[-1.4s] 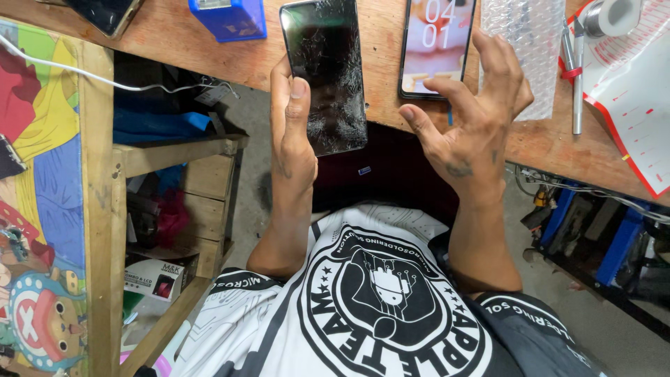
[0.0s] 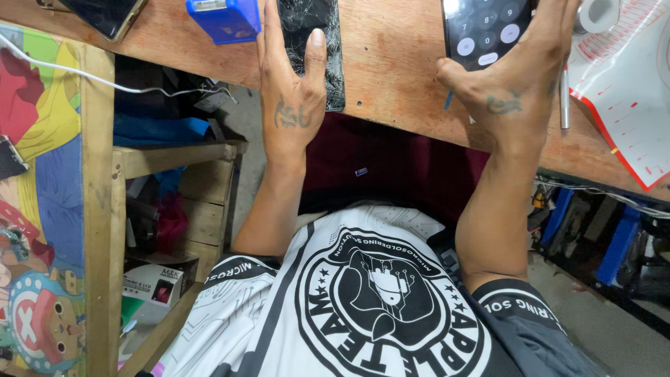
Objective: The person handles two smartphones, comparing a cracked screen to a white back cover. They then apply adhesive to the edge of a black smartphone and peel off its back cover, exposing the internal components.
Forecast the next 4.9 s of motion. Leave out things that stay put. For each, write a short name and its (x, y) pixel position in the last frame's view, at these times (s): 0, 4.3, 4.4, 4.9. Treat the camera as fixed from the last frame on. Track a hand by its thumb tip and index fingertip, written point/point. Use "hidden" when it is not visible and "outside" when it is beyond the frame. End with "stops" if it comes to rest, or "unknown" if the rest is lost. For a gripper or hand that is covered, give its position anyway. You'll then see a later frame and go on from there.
shattered phone screen: (312, 31) outside stops
left hand: (320, 32)/outside (351, 157)/(352, 124) (350, 158)/(351, 126) (350, 162)/(353, 130)

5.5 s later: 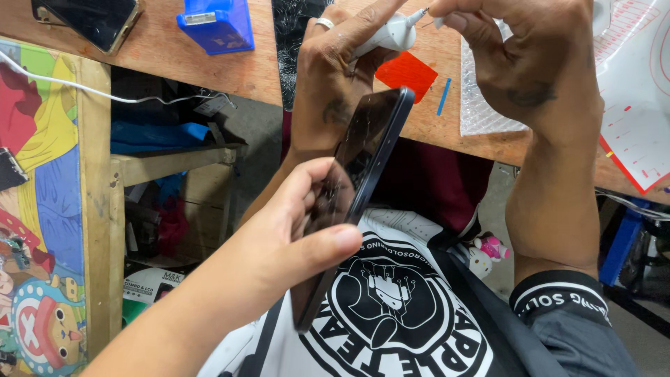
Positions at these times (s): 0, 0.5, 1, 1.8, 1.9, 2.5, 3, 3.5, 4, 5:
white glue tube: (387, 37) (390, 41) (390, 39) (395, 50) (391, 45) (390, 45) (389, 50) (391, 59) (390, 57) (391, 71)
small white glue cap: (439, 21) (454, 6) (454, 6) (445, 15) (447, 15) (452, 13) (449, 26) (452, 32) (451, 28) (425, 62)
left hand: (350, 233)/(353, 176) (288, 309)/(308, 215) (273, 315)/(298, 221) (248, 317)/(279, 228) (251, 321)/(282, 228) (259, 315)/(285, 229) (254, 315)/(278, 234) (251, 316)/(280, 233) (254, 328)/(290, 227) (265, 331)/(293, 233)
right hand: (458, 10)/(459, 2) (470, 15)/(472, 7) (465, 10)/(465, 3) (461, 3)/(459, 2) (463, 4)/(461, 1) (470, 8)/(463, 5) (470, 18)/(460, 16) (465, 22)/(459, 24) (472, 20)/(463, 21) (451, 44)/(449, 48)

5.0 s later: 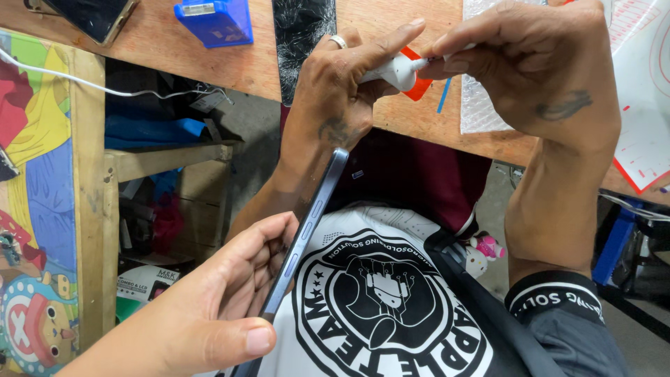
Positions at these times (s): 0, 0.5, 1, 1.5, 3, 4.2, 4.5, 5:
white glue tube: (393, 72) (403, 77) (402, 64) (383, 8) hidden hidden hidden hidden
small white glue cap: (425, 64) (429, 67) (439, 43) hidden hidden hidden hidden hidden
black smartphone: (292, 260) (292, 260) (292, 260) (292, 260) (437, 81) (453, 36) (440, 32) (471, 33)
left hand: (266, 328)/(292, 232) (268, 334)/(297, 237) (264, 338)/(299, 231) (271, 332)/(300, 232) (391, 206)/(378, 80) (415, 147)/(408, 43) (413, 137)/(409, 74) (451, 157)/(444, 81)
right hand: (452, 47)/(449, 51) (432, 68)/(434, 56) (433, 36)/(452, 59) outside/(451, 21) (486, 83)/(444, 77) (494, 35)/(477, 14) (455, 62)/outside (484, 63)/(443, 3)

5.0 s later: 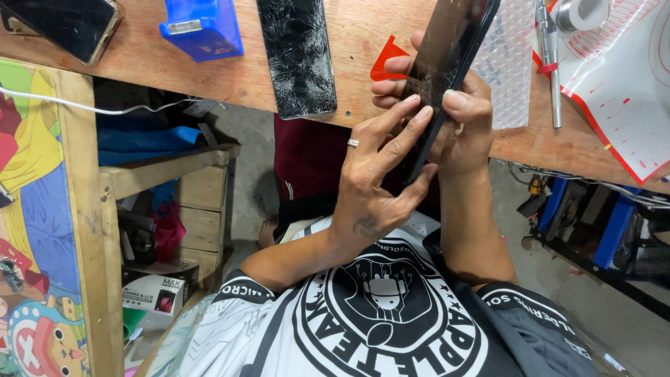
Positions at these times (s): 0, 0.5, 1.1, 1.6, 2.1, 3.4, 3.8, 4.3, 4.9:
black smartphone: (442, 75) (449, 86) (447, 63) (447, 65) (444, 64) (421, 56) (458, 71) (464, 63) (439, 50)
left hand: (432, 174)/(422, 116) (450, 176)/(388, 84) (448, 156)/(371, 64) (444, 157)/(375, 60) (444, 154)/(380, 64) (443, 130)/(368, 43) (418, 150)/(427, 117) (404, 108)/(403, 90) (395, 104)/(401, 85)
right hand: (455, 96)/(420, 39) (483, 111)/(417, 37) (483, 93)/(439, 78) (482, 95)/(445, 92) (483, 96)/(456, 110) (459, 82)/(450, 42) (452, 109)/(462, 32) (513, 77)/(456, 26) (436, 60)/(453, 0)

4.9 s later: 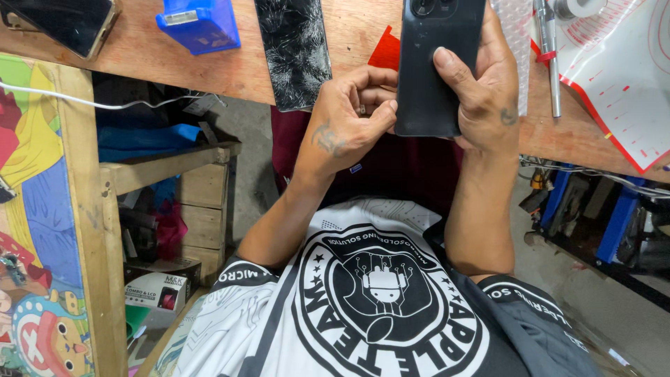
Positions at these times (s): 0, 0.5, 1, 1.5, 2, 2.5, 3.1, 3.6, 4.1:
black smartphone: (440, 47) (437, 58) (439, 56) (438, 59) (437, 64) (435, 66) (439, 70) stops
left hand: (396, 101)/(402, 82) (391, 113)/(402, 87) (392, 111)/(402, 88) (395, 113)/(403, 90) (395, 118)/(404, 101) (392, 112)/(401, 103) (394, 121)/(402, 115) (396, 121)/(402, 119) (392, 117)/(396, 124)
right hand: (437, 57)/outside (430, 63)/outside (428, 63)/outside (437, 63)/outside (436, 68)/(468, 2) (431, 75)/(482, 6) (438, 80)/(477, 5) (437, 81)/(474, 11) (433, 82)/(478, 14)

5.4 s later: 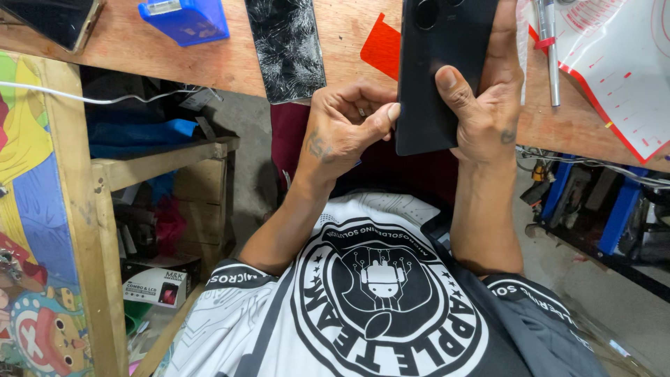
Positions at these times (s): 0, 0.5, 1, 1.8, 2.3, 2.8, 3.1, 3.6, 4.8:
black smartphone: (442, 63) (445, 58) (447, 57) (433, 73) (452, 62) (438, 61) (438, 58) (453, 42) (493, 16)
left hand: (396, 109)/(401, 101) (398, 92)/(403, 94) (399, 119)/(408, 95) (384, 79)/(397, 110) (403, 122)/(406, 93) (395, 112)/(396, 93) (393, 94)/(400, 91) (404, 117)/(409, 76) (436, 100)/(445, 55)
right hand: (434, 73)/outside (439, 69)/outside (440, 69)/outside (421, 96)/(486, 3) (442, 76)/outside (429, 77)/outside (427, 75)/outside (446, 57)/outside (485, 29)/outside

